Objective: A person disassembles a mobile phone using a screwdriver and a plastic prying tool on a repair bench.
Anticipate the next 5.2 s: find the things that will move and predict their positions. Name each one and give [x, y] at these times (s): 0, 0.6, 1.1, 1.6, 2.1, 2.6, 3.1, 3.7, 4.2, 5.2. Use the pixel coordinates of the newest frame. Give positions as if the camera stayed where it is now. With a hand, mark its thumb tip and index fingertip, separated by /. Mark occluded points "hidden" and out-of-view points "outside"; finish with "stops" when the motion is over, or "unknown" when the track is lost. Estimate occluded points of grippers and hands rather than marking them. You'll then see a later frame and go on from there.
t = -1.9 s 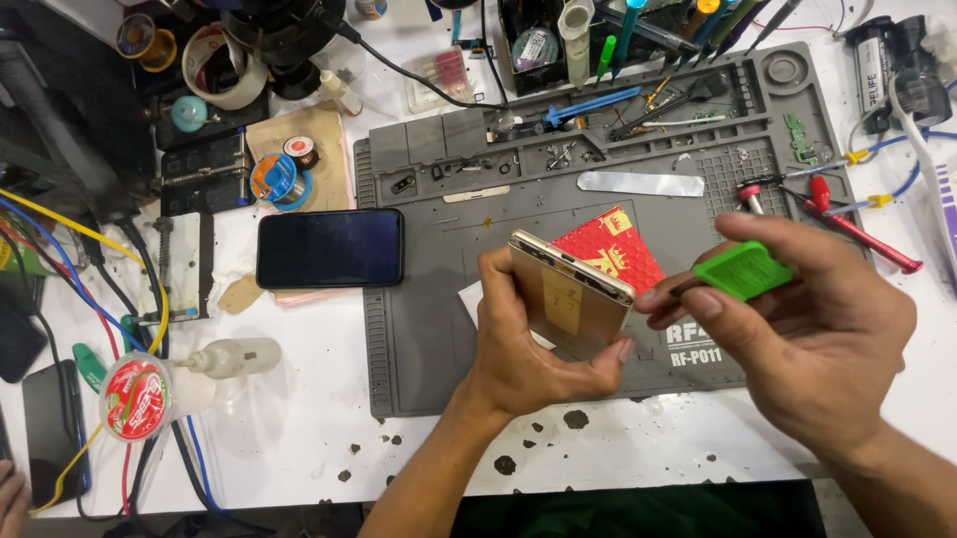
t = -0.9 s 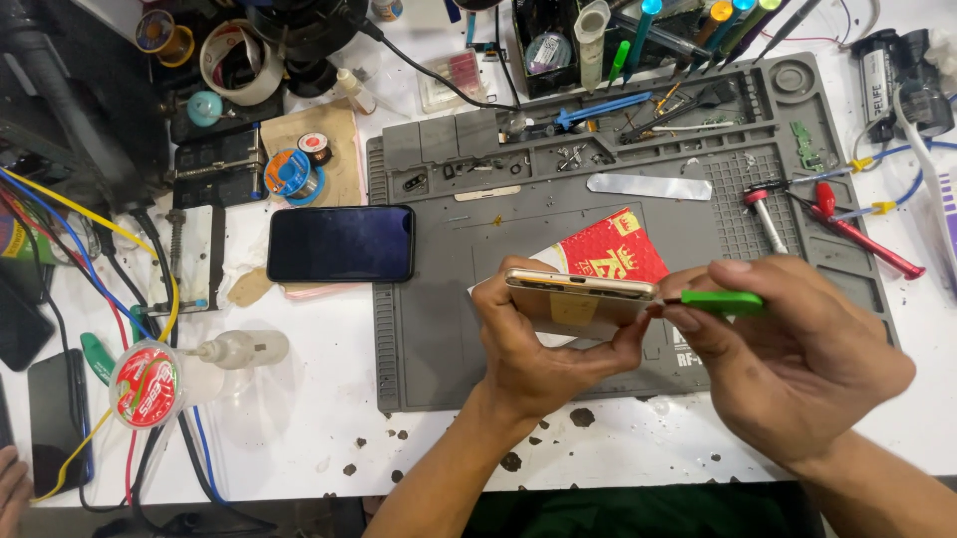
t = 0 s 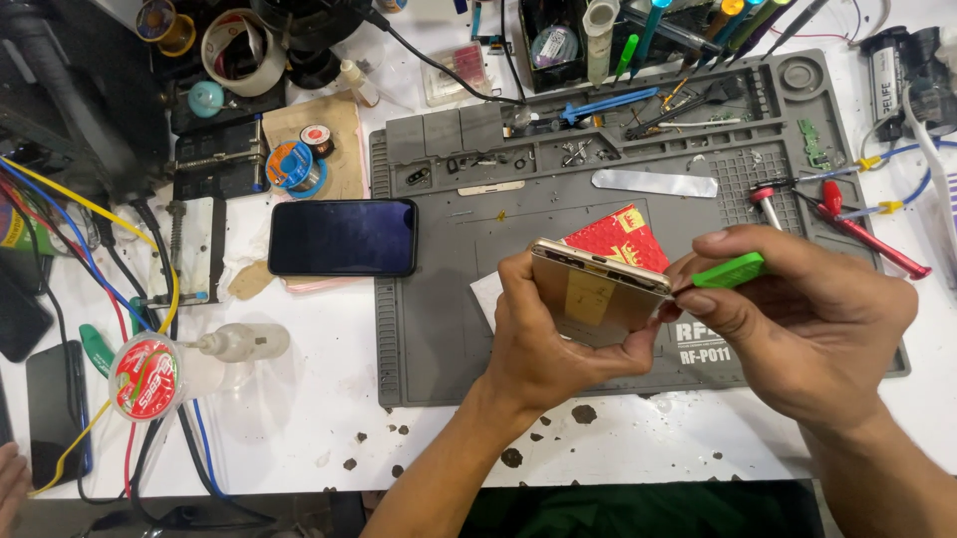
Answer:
gold smartphone: [598, 291] [594, 293] [601, 284] [603, 291] [607, 306] [606, 309] [592, 291] [576, 286] [588, 281] [580, 278]
green-handled metal pry blade: [724, 273] [723, 281] [711, 273] [736, 271] [749, 298] [737, 322] [702, 300] [668, 313] [678, 320] [677, 299]
left hand: [651, 330]/[557, 260] [654, 322]/[546, 254] [652, 345]/[570, 273] [652, 310]/[534, 264] [652, 315]/[547, 291] [636, 314]/[551, 281] [631, 310]/[553, 264] [646, 303]/[505, 223] [635, 285]/[586, 226] [624, 286]/[616, 286]
right hand: [694, 301]/[710, 244] [683, 296]/[708, 240] [677, 301]/[693, 236] [698, 278]/[720, 243] [706, 295]/[734, 289] [715, 322]/[710, 299] [661, 315]/[681, 288] [638, 323]/[645, 301] [734, 291]/[657, 294] [655, 294]/[649, 289]

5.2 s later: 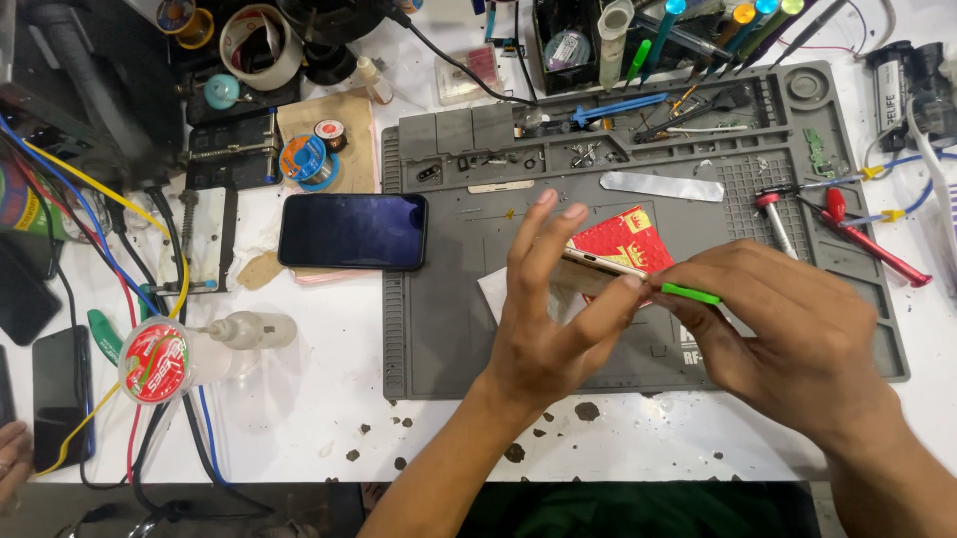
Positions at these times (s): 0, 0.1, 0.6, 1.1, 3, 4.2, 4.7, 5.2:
green-handled metal pry blade: [688, 293] [687, 288] [686, 298] [686, 287] [722, 428] stops
left hand: [634, 281]/[629, 279] [643, 279]/[629, 279] [628, 286]/[635, 287] [610, 284]/[644, 269] [621, 287]/[635, 279] [608, 287]/[630, 275] [603, 288]/[633, 276] [613, 284]/[629, 273]
right hand: [665, 288]/[660, 283] [660, 296]/[661, 283] [736, 275]/[662, 272] [714, 263]/[668, 268] unknown

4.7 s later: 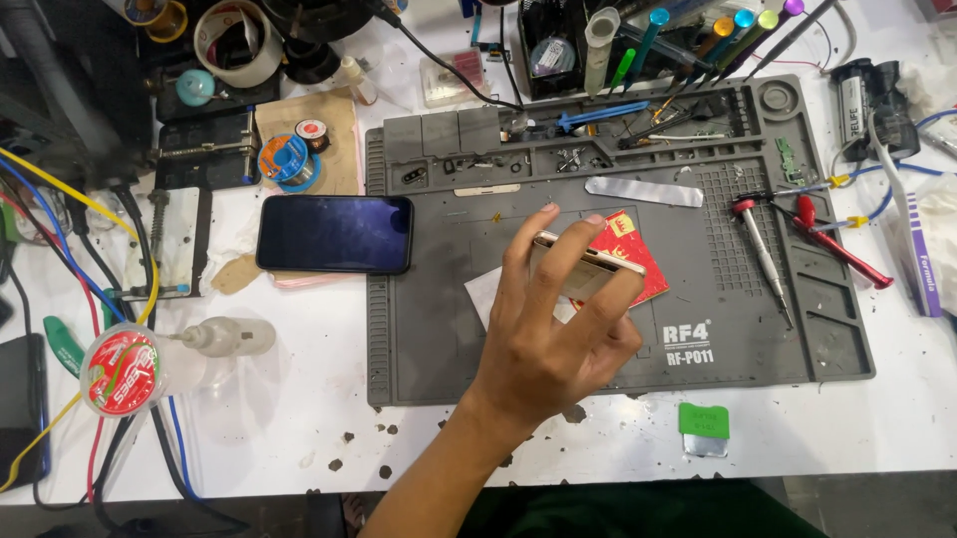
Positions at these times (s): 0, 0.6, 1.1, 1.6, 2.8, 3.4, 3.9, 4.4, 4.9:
translucent ESD plastic card: hidden hidden [694, 231] [781, 318] [795, 308] [809, 345] [721, 301] [829, 343] [817, 338]
left hand: [597, 291]/[627, 279] [606, 286]/[624, 275] [588, 290]/[629, 275] [602, 282]/[630, 272] [608, 280]/[635, 271] [598, 279]/[632, 267] [576, 286]/[631, 266] [577, 290]/[631, 274] [589, 291]/[628, 280]

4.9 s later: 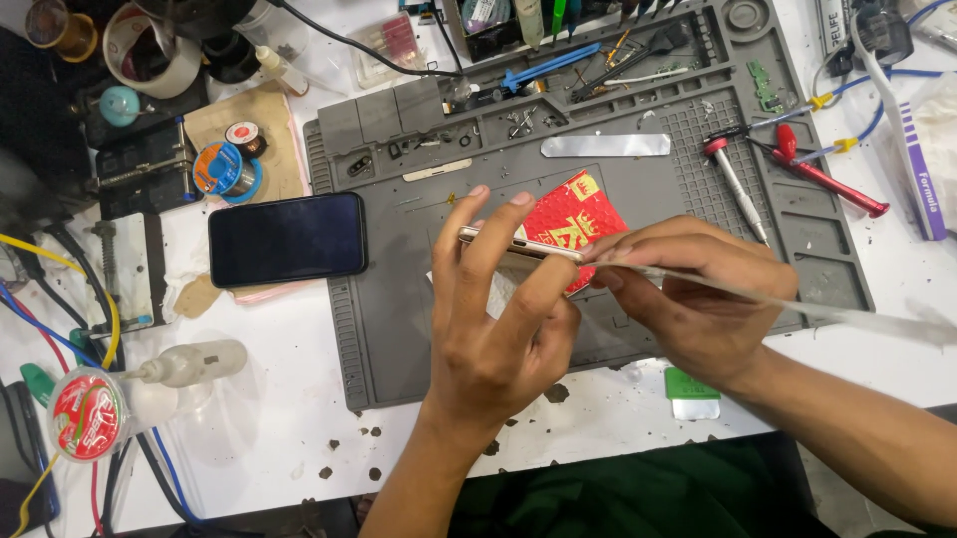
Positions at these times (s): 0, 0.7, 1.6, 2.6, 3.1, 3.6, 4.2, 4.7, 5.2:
gold smartphone: [520, 254] [511, 293] [513, 284] [513, 247] [486, 248] [468, 251] [474, 260] stops
translucent ESD plastic card: [778, 302] [762, 377] [721, 367] [634, 272] [639, 263] [625, 264] [677, 252] [665, 245] [660, 265]
left hand: [530, 277]/[563, 264] [528, 309]/[552, 312] [566, 307]/[554, 307] [568, 253]/[548, 266] [467, 238]/[444, 250] [433, 231]/[409, 246] [402, 263]/[393, 277] [399, 278]/[386, 278] [467, 287]/[462, 272]
right hand: [604, 277]/[617, 260] [658, 341]/[603, 315] [604, 305]/[570, 295] [566, 289]/[567, 272] [565, 280]/[556, 257] [557, 271]/[555, 247] [584, 257]/[575, 239] [573, 262]/[559, 238] [577, 257]/[556, 239]

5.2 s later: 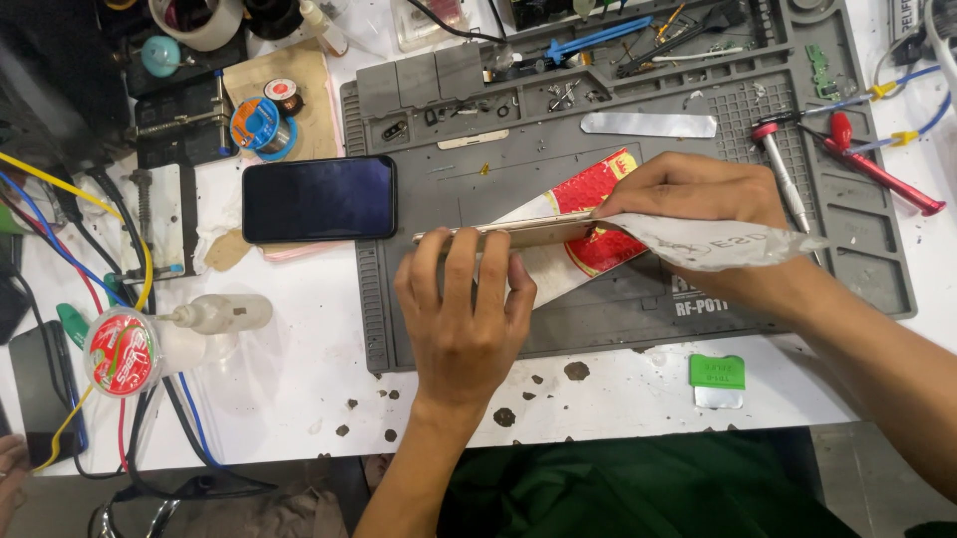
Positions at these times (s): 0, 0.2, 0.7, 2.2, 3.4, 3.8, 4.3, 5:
gold smartphone: [511, 230] [515, 234] [526, 232] [479, 268] [512, 216] [554, 239] [553, 211] [511, 234]
translucent ESD plastic card: [706, 242] [701, 243] [700, 216] [587, 306] [672, 135] [804, 243] [675, 224] [614, 130]
left hand: [502, 253]/[499, 237] [519, 247]/[500, 235] [537, 232]/[510, 241] [479, 265]/[475, 260] [542, 222]/[441, 159] [617, 225]/[463, 173] [624, 218]/[458, 170] [673, 230]/[505, 166]
right hand: [617, 229]/[599, 209] [614, 228]/[595, 206] [617, 205]/[597, 194] [537, 275]/[516, 245] [554, 196]/[565, 175] [677, 230]/[690, 215] [620, 226]/[637, 203] [584, 178]/[591, 136]

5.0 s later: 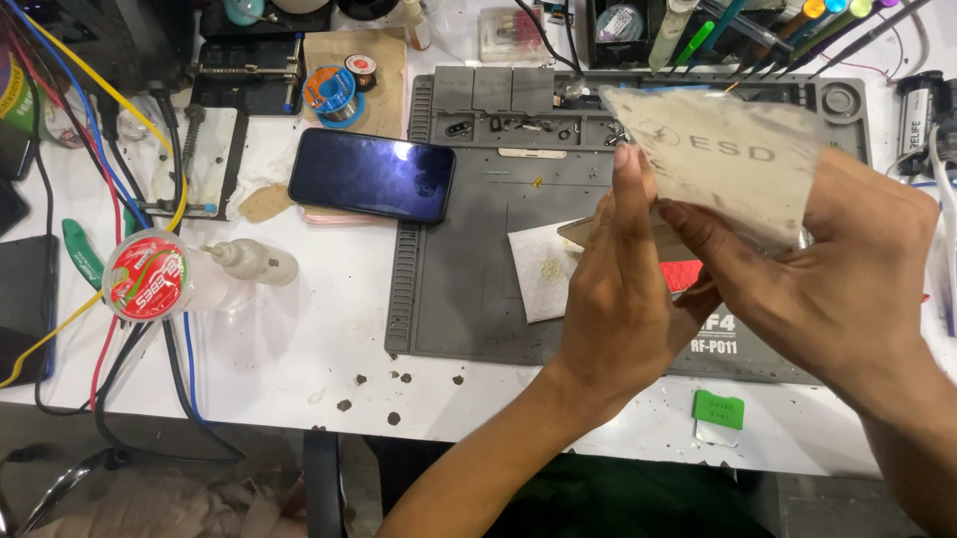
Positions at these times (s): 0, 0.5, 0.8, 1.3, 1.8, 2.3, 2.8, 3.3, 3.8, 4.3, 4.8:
gold smartphone: [595, 233] [652, 232] [691, 217] [727, 213] [675, 213] [610, 242] [604, 225] [603, 236] [617, 258] [616, 258] [615, 245]
translucent ESD plastic card: [718, 158] [760, 151] [823, 196] [842, 247] [647, 260] [457, 289] [478, 261] [475, 273] [524, 326] [536, 355] [522, 323]
left hand: [737, 260]/[625, 166] [634, 234]/[649, 197] [626, 245]/[692, 188] [640, 256]/[713, 191] [651, 238]/[648, 219] [558, 258]/[554, 247] [551, 257]/[547, 239] [546, 268]/[545, 253] [544, 315]/[562, 287] [571, 311]/[564, 291] [552, 295]/[551, 271]
right hand: [679, 195]/[692, 161] [684, 226]/[696, 189] [712, 205]/[736, 199] [753, 250]/[762, 217] [670, 241]/[681, 200] [637, 245]/[640, 237] [598, 237]/[633, 219] [608, 230]/[636, 232] [648, 273]/[661, 276] [636, 301]/[666, 276] [640, 278]/[675, 252]

